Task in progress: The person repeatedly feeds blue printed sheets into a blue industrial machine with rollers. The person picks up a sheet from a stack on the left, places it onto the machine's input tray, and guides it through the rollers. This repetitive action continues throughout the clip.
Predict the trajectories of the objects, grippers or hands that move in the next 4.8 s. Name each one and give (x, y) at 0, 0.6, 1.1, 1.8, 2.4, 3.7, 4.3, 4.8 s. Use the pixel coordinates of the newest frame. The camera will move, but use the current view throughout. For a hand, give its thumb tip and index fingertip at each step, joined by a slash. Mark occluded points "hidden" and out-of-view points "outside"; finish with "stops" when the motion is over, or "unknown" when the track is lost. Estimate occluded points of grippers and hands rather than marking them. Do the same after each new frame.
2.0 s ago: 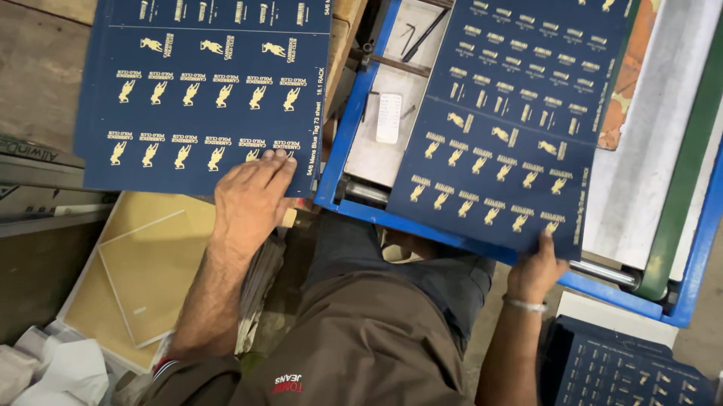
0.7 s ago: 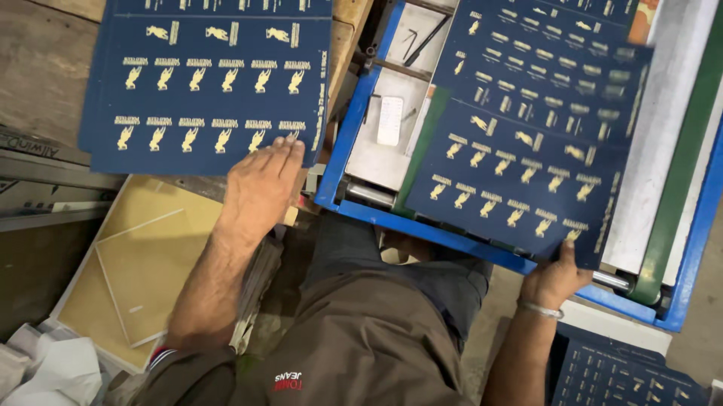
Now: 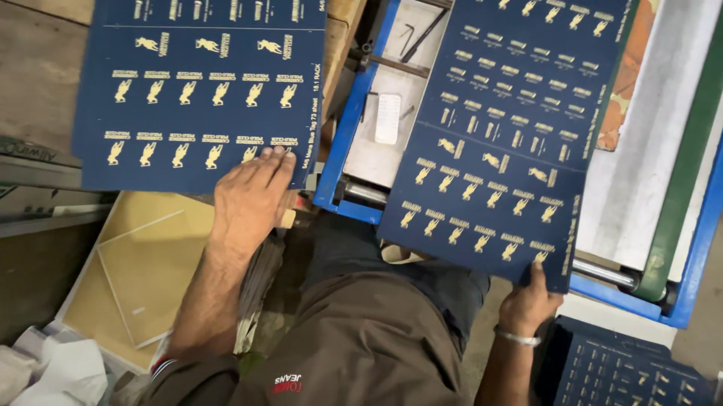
blue printed sheet: (499, 147) (531, 78) (531, 78) (531, 78) (531, 78) hidden hidden hidden
blue printed sheet: (206, 79) (198, 79) (364, 104) (516, 142) (507, 130) (561, 18) (561, 18) hidden
blue printed sheet: hidden hidden (209, 71) (209, 71) (209, 71) (483, 104) (498, 154) (517, 111)
left hand: (292, 184)/(290, 154) (245, 168)/(253, 135) (385, 241)/(383, 191) (290, 174)/(291, 150) (288, 182)/(289, 155) (282, 171)/(286, 136) (290, 183)/(287, 140) (280, 176)/(285, 147)
right hand: (537, 265)/(547, 257) (481, 227)/(474, 215) (464, 204)/(468, 193) (559, 262)/(566, 253) (553, 244)/(560, 233) (554, 216)/(567, 207) (535, 277)/(542, 269) (548, 224)/(555, 218)

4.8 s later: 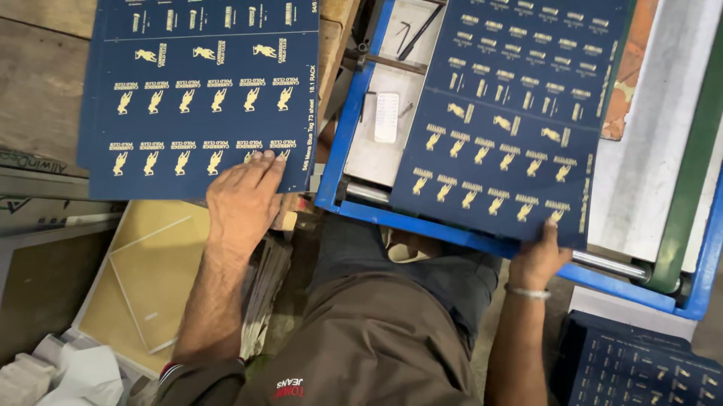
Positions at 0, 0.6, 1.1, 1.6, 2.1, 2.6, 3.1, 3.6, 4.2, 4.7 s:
blue printed sheet: (506, 111) (528, 60) (528, 60) (528, 60) (528, 60) hidden hidden hidden hidden hidden
blue printed sheet: (203, 85) (235, 99) (433, 106) (498, 141) (496, 131) (516, 63) (516, 63) (516, 63) (516, 63) hidden
blue printed sheet: hidden (201, 85) (201, 85) (201, 85) (201, 85) (198, 81) (336, 99) (517, 121) (495, 142) (513, 89)
left hand: (277, 185)/(280, 157) (294, 180)/(303, 158) (316, 195)/(297, 150) (280, 179)/(279, 152) (285, 196)/(279, 158) (260, 185)/(265, 156) (392, 240)/(388, 189) (287, 176)/(279, 153) (269, 180)/(272, 149) (270, 197)/(272, 161)
right hand: (550, 220)/(556, 214) (442, 215)/(434, 197) (525, 206)/(535, 193) (554, 261)/(563, 251) (548, 243)/(555, 241) (504, 216)/(497, 208) (443, 200)/(434, 191) (576, 228)/(585, 219) (543, 259)/(551, 249) (522, 206)/(518, 204)

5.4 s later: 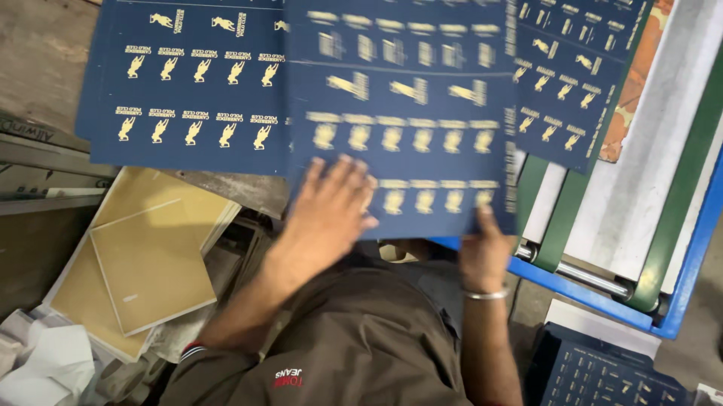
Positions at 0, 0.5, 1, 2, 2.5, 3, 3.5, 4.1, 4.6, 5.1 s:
blue printed sheet: (401, 101) (531, 140) (500, 157) (504, 86) (504, 86) (504, 86) hidden hidden hidden hidden
blue printed sheet: (192, 70) (192, 70) (192, 70) (267, 119) (504, 132) (505, 168) (523, 130) (624, 86) stops
blue printed sheet: hidden hidden hidden (217, 76) (217, 76) (217, 76) (217, 76) (285, 82) (481, 115) (518, 150)
left hand: (374, 222)/(371, 175) (297, 177)/(300, 142) (293, 176)/(293, 141) (413, 231)/(408, 182) (304, 145)/(292, 112) (296, 151)/(285, 136) (303, 190)/(302, 157) (339, 206)/(345, 171) (320, 183)/(309, 137) (299, 184)/(301, 150)
right hand: (482, 207)/(492, 191) (564, 256)/(572, 254) (535, 274)/(547, 266) (426, 197)/(426, 170) (584, 238)/(594, 232) (534, 289)/(543, 282) (555, 243)/(560, 237) (432, 220)/(423, 199) (551, 221)/(562, 215) (556, 268)/(561, 259)

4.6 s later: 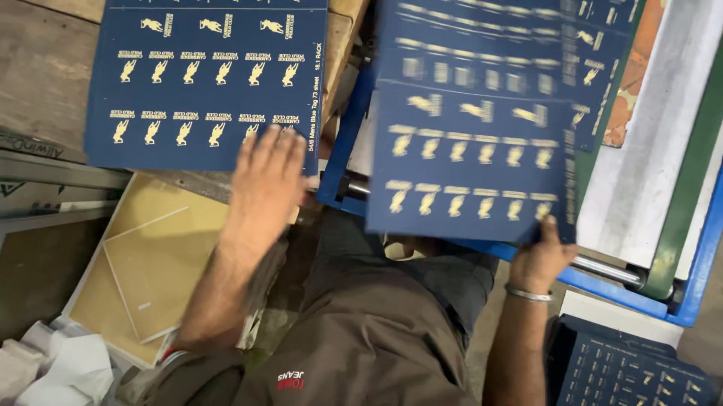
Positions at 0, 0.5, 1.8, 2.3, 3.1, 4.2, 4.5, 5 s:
blue printed sheet: (474, 111) (514, 145) (544, 77) (544, 77) (544, 77) hidden hidden hidden
blue printed sheet: (208, 70) (208, 70) (352, 97) (532, 134) (499, 155) (547, 58) stops
blue printed sheet: hidden hidden (158, 92) (158, 92) (158, 92) (318, 102) (421, 108) (527, 142)
left hand: (315, 184)/(303, 138) (295, 185)/(295, 151) (414, 241)/(420, 206) outside/(433, 365) (324, 182)/(321, 141) (406, 225)/(404, 193) (356, 203)/(342, 158) (300, 184)/(303, 146)
right hand: (548, 214)/(560, 208) (556, 262)/(561, 252) (432, 218)/(421, 198) (556, 246)/(567, 239) (532, 280)/(550, 266) (426, 215)/(414, 194) (510, 202)/(523, 186) (568, 254)/(577, 246)

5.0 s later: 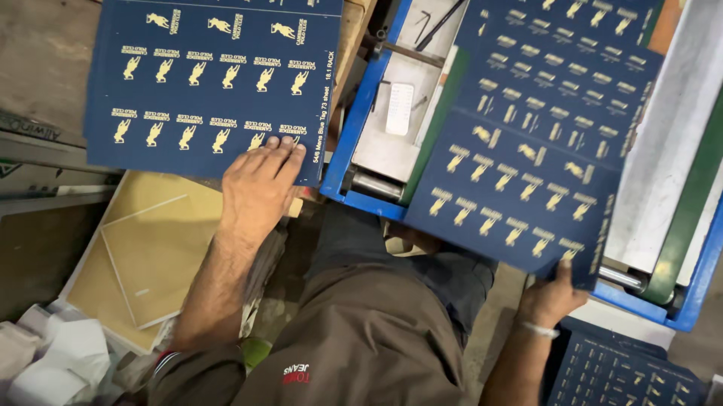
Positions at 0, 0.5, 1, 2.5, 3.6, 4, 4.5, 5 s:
blue printed sheet: (531, 147) (510, 147) (533, 96) (533, 96) hidden hidden hidden hidden
blue printed sheet: (215, 70) (215, 70) (215, 69) (507, 165) (599, 66) stops
blue printed sheet: hidden hidden hidden (216, 66) (281, 74) (425, 103) (533, 136) (517, 145)
left hand: (298, 184)/(301, 146) (293, 186)/(298, 152) (266, 180)/(275, 143) (302, 185)/(295, 147) (348, 190)/(354, 156) (350, 193)/(339, 147) (303, 172)/(299, 140) (299, 184)/(302, 150)
right hand: (567, 260)/(576, 252) (546, 265)/(562, 255) (510, 222)/(502, 211) (543, 288)/(552, 279) (433, 218)/(421, 195) (514, 207)/(524, 192) (562, 257)/(575, 247) (552, 267)/(562, 258)

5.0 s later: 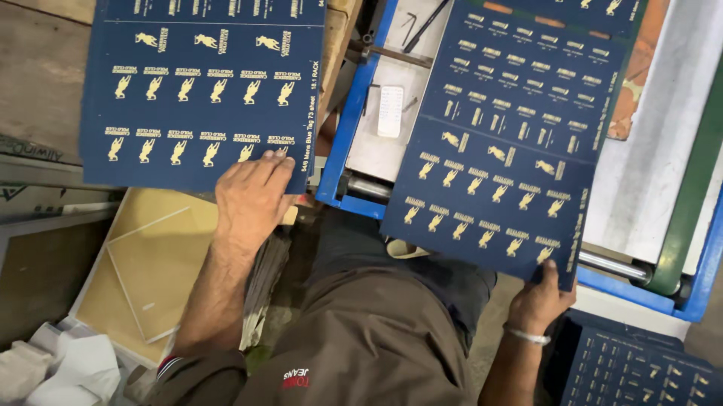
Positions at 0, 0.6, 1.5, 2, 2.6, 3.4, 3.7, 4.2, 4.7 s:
blue printed sheet: (499, 144) (550, 1) (550, 1) (550, 1) hidden hidden hidden hidden hidden
blue printed sheet: (203, 79) (196, 82) (521, 116) (496, 160) (516, 101) outside stops
blue printed sheet: hidden hidden (196, 76) (196, 76) (196, 76) (326, 109) (464, 102) (502, 156) (506, 116)
left hand: (291, 192)/(291, 159) (236, 175)/(240, 141) (286, 172)/(282, 137) (287, 186)/(287, 150) (288, 187)/(290, 153) (397, 247)/(395, 199) (302, 181)/(289, 138) (288, 182)/(287, 150) (296, 197)/(283, 153)
right hand: (550, 262)/(560, 252) (486, 216)/(480, 206) (576, 226)/(589, 219) (538, 277)/(547, 267) (550, 205)/(555, 199) (439, 200)/(437, 182) (552, 211)/(564, 200) (547, 275)/(557, 266) (560, 229)/(565, 221)

